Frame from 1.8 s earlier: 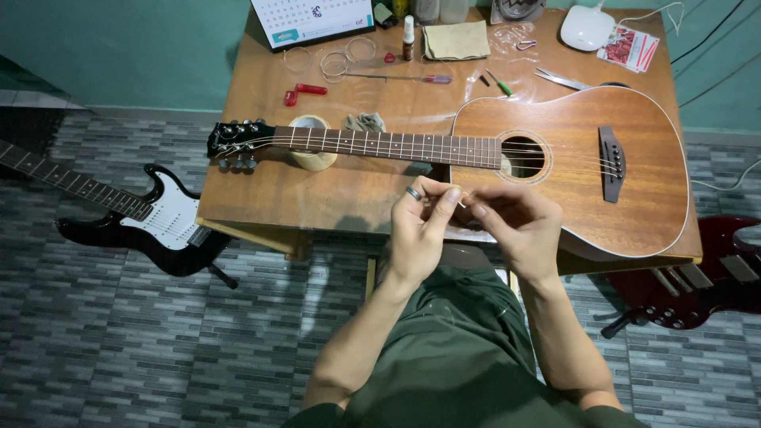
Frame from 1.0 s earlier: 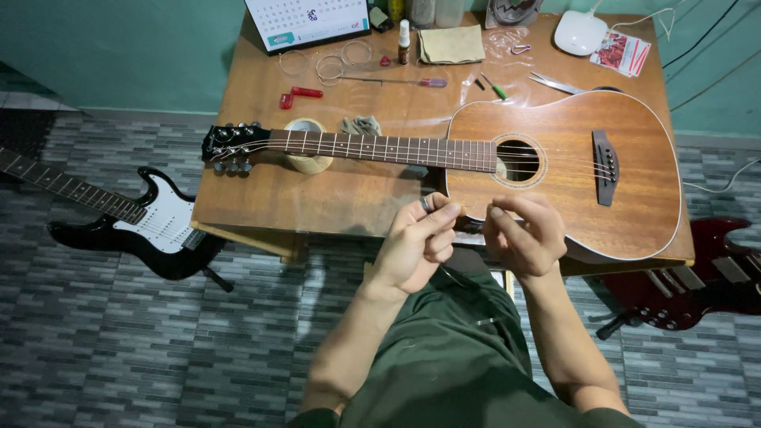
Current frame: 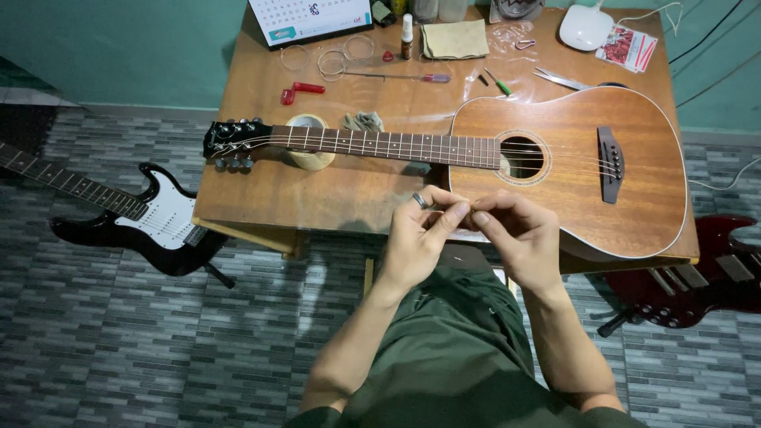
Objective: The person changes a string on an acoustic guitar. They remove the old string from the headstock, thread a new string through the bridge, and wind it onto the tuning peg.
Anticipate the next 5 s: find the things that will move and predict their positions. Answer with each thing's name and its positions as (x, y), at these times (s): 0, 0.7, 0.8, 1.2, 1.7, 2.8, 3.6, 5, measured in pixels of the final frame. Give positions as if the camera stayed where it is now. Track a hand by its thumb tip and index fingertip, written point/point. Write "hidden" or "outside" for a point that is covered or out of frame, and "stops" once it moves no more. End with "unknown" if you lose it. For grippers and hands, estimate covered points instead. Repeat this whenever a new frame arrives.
thin metal guitar string: (471, 209) (477, 217) (478, 217) (462, 206) (464, 232) (468, 220) (477, 218) (476, 217)
left hand: (466, 204)/(468, 203) (462, 206)/(461, 213) (463, 205)/(459, 213) (452, 196)/(453, 204) (457, 208)/(459, 214) (455, 207)/(460, 218) (470, 214)/(470, 224) (464, 209)/(469, 216)
right hand: (472, 214)/(472, 205) (496, 205)/(487, 214) (496, 202)/(487, 208) (472, 214)/(469, 204) (461, 237)/(462, 228) (466, 237)/(473, 209) (484, 214)/(482, 211) (486, 206)/(487, 205)

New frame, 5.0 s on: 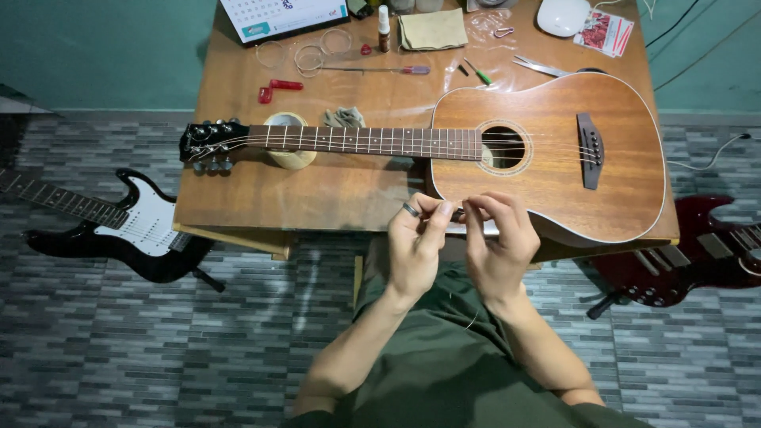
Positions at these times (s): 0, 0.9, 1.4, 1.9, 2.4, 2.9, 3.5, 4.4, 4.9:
thin metal guitar string: (459, 213) (447, 206) (450, 206) (449, 206) (408, 209) (389, 188) (390, 204) (413, 182) (440, 175)
left hand: (446, 205)/(452, 212) (419, 189)/(429, 192) (418, 187)/(449, 214) (437, 194)/(444, 212) (372, 157)/(380, 171) (330, 156)/(340, 163) (331, 186)/(347, 200) (325, 229)/(344, 230) (428, 163)/(448, 195)
right hand: (468, 202)/(469, 201) (460, 198)/(460, 187) (463, 196)/(453, 193) (458, 195)/(451, 186) (434, 249)/(431, 251) (441, 257)/(435, 240) (404, 208)/(395, 189) (443, 186)/(436, 180) (462, 177)/(449, 171)

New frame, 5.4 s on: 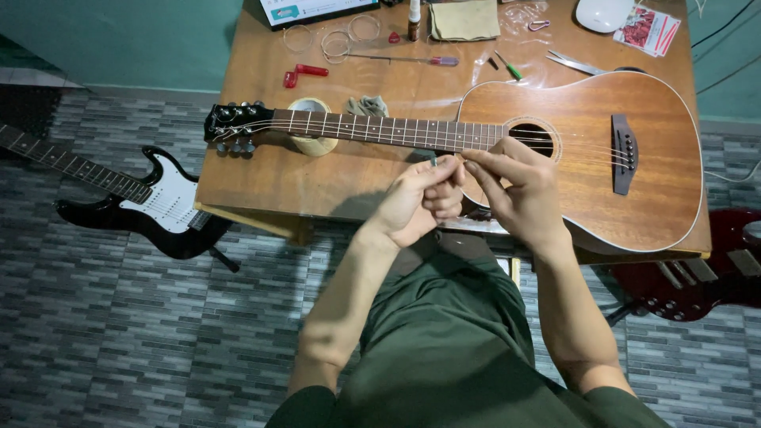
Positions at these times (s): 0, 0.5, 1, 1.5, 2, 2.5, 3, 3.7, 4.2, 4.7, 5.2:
thin metal guitar string: (460, 159) (437, 197) (441, 173) (451, 198) (458, 216) (456, 220) (458, 219) (462, 222) (465, 224) (465, 236) (461, 228)
left hand: (452, 159)/(463, 176) (410, 145)/(423, 156) (415, 168)/(431, 183) (450, 195)/(456, 178) (461, 195)/(466, 191) (450, 193)/(453, 186) (446, 217)/(451, 199) (468, 260)/(474, 189) (457, 220)/(460, 217) (469, 222)/(474, 215) (434, 208)/(464, 217)
right hand: (468, 161)/(463, 155) (454, 202)/(451, 193) (459, 174)/(458, 170) (457, 190)/(456, 190) (463, 193)/(463, 195) (466, 199)/(465, 199) (472, 203)/(471, 202) (473, 209)/(473, 209) (476, 212)/(474, 212) (477, 216)/(475, 215) (480, 207)/(469, 206)

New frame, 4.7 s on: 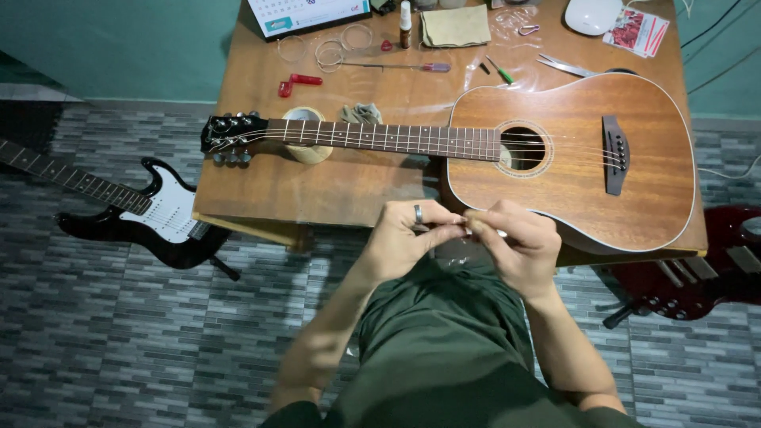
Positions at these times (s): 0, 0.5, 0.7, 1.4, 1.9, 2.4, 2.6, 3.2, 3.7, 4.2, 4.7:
thin metal guitar string: (458, 240) (454, 232) (453, 228) (445, 212) (449, 212) (455, 215) (456, 214) (454, 213) (462, 216) stops
left hand: (462, 227)/(467, 219) (427, 213)/(457, 222) (437, 218)/(456, 220) (433, 196)/(438, 222) (442, 201)/(449, 215) (439, 193)/(440, 214) (436, 191)/(437, 214) (419, 197)/(429, 220) (452, 212)/(451, 192) (458, 211)/(464, 205) (455, 208)/(459, 212)
right hand: (469, 221)/(467, 219) (473, 211)/(462, 210) (471, 210)/(464, 208) (447, 208)/(442, 200) (452, 203)/(445, 205) (454, 218)/(453, 188) (470, 218)/(464, 192) (464, 218)/(461, 196) (478, 205)/(467, 193) (468, 207)/(463, 205) (473, 202)/(466, 210)

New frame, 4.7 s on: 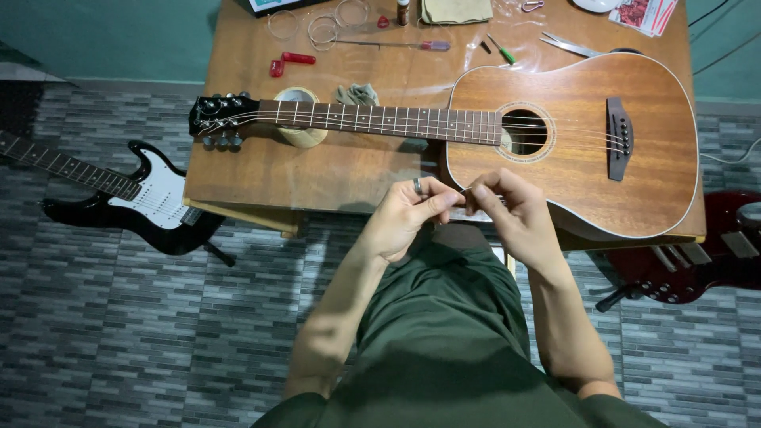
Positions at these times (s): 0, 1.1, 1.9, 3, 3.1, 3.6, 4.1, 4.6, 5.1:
left hand: (454, 194)/(458, 198) (452, 207)/(468, 201) (446, 187)/(451, 190) (458, 210)/(449, 199) (454, 211)/(456, 204) (457, 212)/(465, 198) (455, 241)/(468, 217) (452, 198)/(453, 194) (462, 226)/(474, 233)
right hand: (473, 188)/(466, 197) (483, 190)/(473, 198) (478, 198)/(473, 206) (465, 206)/(467, 205) (471, 204)/(473, 205) (477, 207)/(478, 208) (477, 213)/(481, 216) (479, 203)/(481, 201) (485, 205)/(482, 205)

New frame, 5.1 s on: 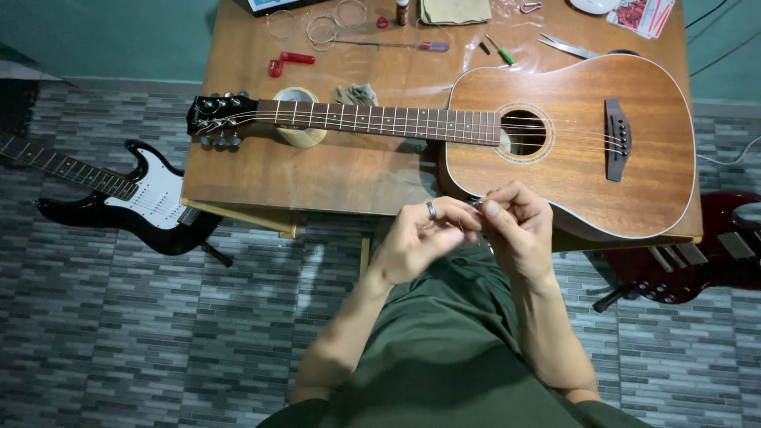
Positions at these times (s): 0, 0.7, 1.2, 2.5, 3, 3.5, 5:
thin metal guitar string: (473, 216) (460, 222) (460, 222) (466, 213) (457, 199) (453, 214) (456, 216)
left hand: (463, 225)/(474, 232) (462, 224)/(460, 219) (456, 213)/(459, 202) (454, 201)/(457, 202) (447, 195)/(452, 187) (442, 210)/(459, 199) (455, 200)/(457, 201)
right hand: (485, 204)/(482, 204) (464, 208)/(462, 202) (466, 210)/(466, 204) (482, 197)/(472, 194) (455, 194)/(452, 176) (457, 195)/(454, 195) (469, 198)/(467, 197)

